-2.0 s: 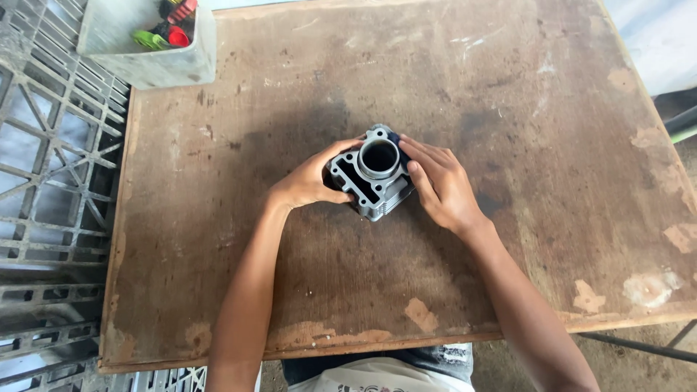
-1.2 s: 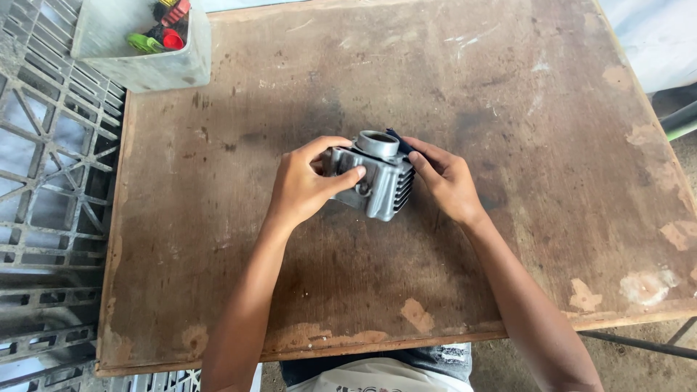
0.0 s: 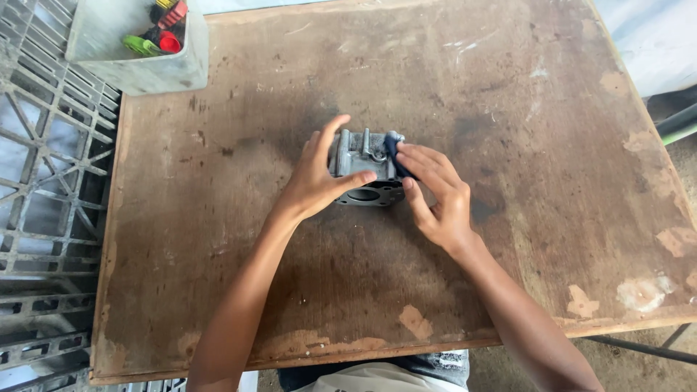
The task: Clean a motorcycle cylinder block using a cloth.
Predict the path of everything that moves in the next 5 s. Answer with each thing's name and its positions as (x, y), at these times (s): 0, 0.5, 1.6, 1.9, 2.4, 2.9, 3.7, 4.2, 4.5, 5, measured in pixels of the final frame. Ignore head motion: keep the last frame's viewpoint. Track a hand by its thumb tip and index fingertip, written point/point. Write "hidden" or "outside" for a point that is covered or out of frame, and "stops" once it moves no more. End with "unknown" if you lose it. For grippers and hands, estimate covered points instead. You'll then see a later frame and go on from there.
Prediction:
left hand: (379, 177)/(347, 118) (374, 196)/(345, 136) (375, 199)/(346, 134) (374, 196)/(345, 134) (374, 196)/(344, 135) (372, 193)/(345, 133) (370, 196)/(343, 136) stops
right hand: (405, 177)/(395, 156) (409, 169)/(388, 146) (407, 195)/(389, 154) (409, 187)/(393, 150) (416, 178)/(388, 153) (411, 197)/(391, 158) (410, 174)/(393, 137) (413, 188)/(397, 151) (413, 187)/(397, 154) (415, 201)/(397, 162)

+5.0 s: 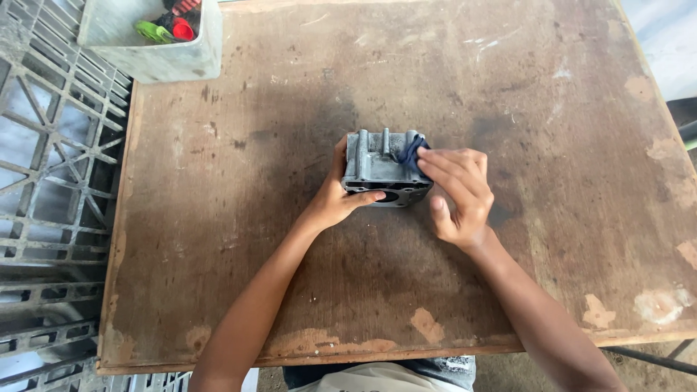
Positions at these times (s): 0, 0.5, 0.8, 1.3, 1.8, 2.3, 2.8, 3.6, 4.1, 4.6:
dark blue cloth: (411, 154) (404, 142) (402, 140) (402, 150) (404, 160) (409, 142) (408, 161) (406, 148) (408, 146) (406, 162)
right hand: (434, 201)/(415, 160) (425, 178)/(410, 141) (421, 178)/(408, 139) (421, 192)/(405, 153) (427, 206)/(407, 166) (434, 172)/(414, 145) (434, 194)/(413, 162) (423, 192)/(407, 149) (432, 180)/(412, 145) (424, 206)/(406, 164)

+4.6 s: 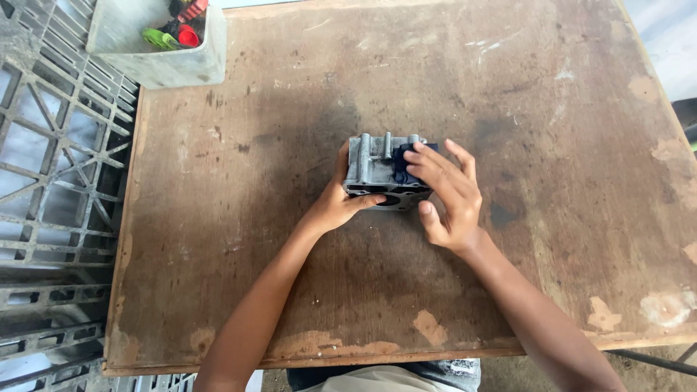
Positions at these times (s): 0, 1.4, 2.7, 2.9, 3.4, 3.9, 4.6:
left hand: (386, 201)/(359, 135) (387, 201)/(360, 137) (384, 200)/(358, 136) (383, 200)/(358, 136) (379, 193)/(364, 141) (384, 205)/(366, 147) (368, 195)/(372, 169)
right hand: (422, 207)/(405, 166) (421, 181)/(408, 148) (420, 196)/(405, 155) (423, 186)/(408, 150) (418, 208)/(401, 174) (423, 206)/(409, 173) (412, 206)/(397, 176)

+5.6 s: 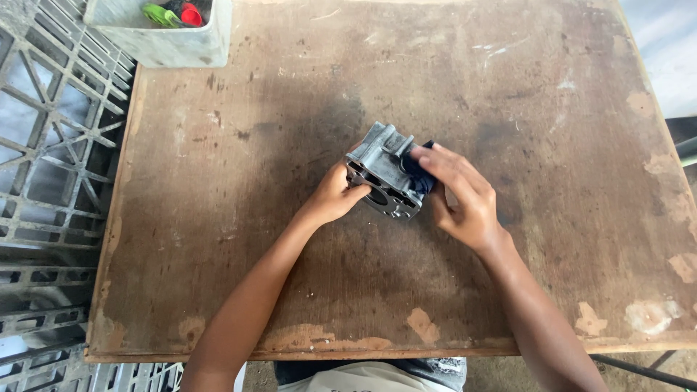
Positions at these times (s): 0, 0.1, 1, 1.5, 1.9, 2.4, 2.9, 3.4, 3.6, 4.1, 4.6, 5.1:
dark blue cloth: (417, 168) (417, 168) (413, 182) (413, 168) (410, 182) (413, 172) (414, 164) (403, 186) (412, 170) (417, 170) (405, 185) (423, 167)
right hand: (439, 173)/(417, 158) (438, 173)/(417, 160) (431, 184)/(417, 190) (435, 174)/(413, 168) (423, 183)/(403, 182) (434, 180)/(413, 174) (437, 172)/(417, 162) (425, 188)/(405, 186) (437, 180)/(415, 171) (438, 176)/(417, 172) (425, 187)/(407, 191) (436, 174)/(424, 175)

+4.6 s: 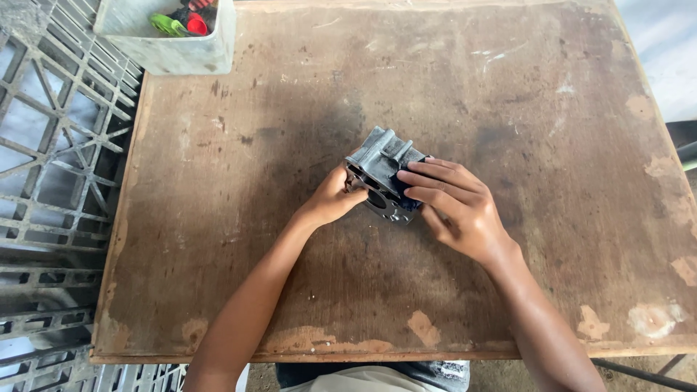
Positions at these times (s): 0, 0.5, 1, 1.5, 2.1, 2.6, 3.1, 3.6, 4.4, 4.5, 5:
dark blue cloth: (404, 187) (421, 169) (413, 182) (408, 193) (412, 196) (424, 181) (419, 188) (425, 187) (434, 171) stops
right hand: (424, 189)/(406, 193) (435, 176)/(423, 177) (426, 187)/(422, 188) (424, 195)/(421, 208) (431, 187)/(402, 188) (437, 175)/(417, 173) (430, 196)/(411, 179) (435, 202)/(420, 185) (442, 166)/(433, 176) (438, 172)/(429, 179) (441, 176)/(431, 181)

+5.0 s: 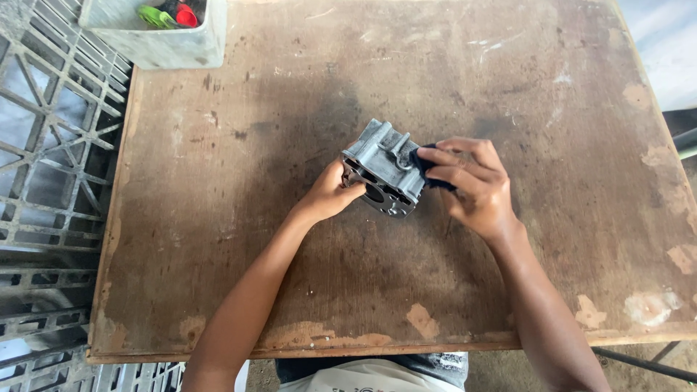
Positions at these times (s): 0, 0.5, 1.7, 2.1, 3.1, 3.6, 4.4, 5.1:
dark blue cloth: (429, 167) (409, 176) (416, 176) (413, 176) (422, 163) (420, 163) (407, 176) (421, 161)
right hand: (439, 169)/(428, 174) (424, 181)/(410, 193) (429, 180)/(420, 188) (431, 179)/(413, 173) (434, 188)/(429, 180) (428, 165)/(432, 152) (410, 185)/(404, 181) (422, 173)/(415, 169)

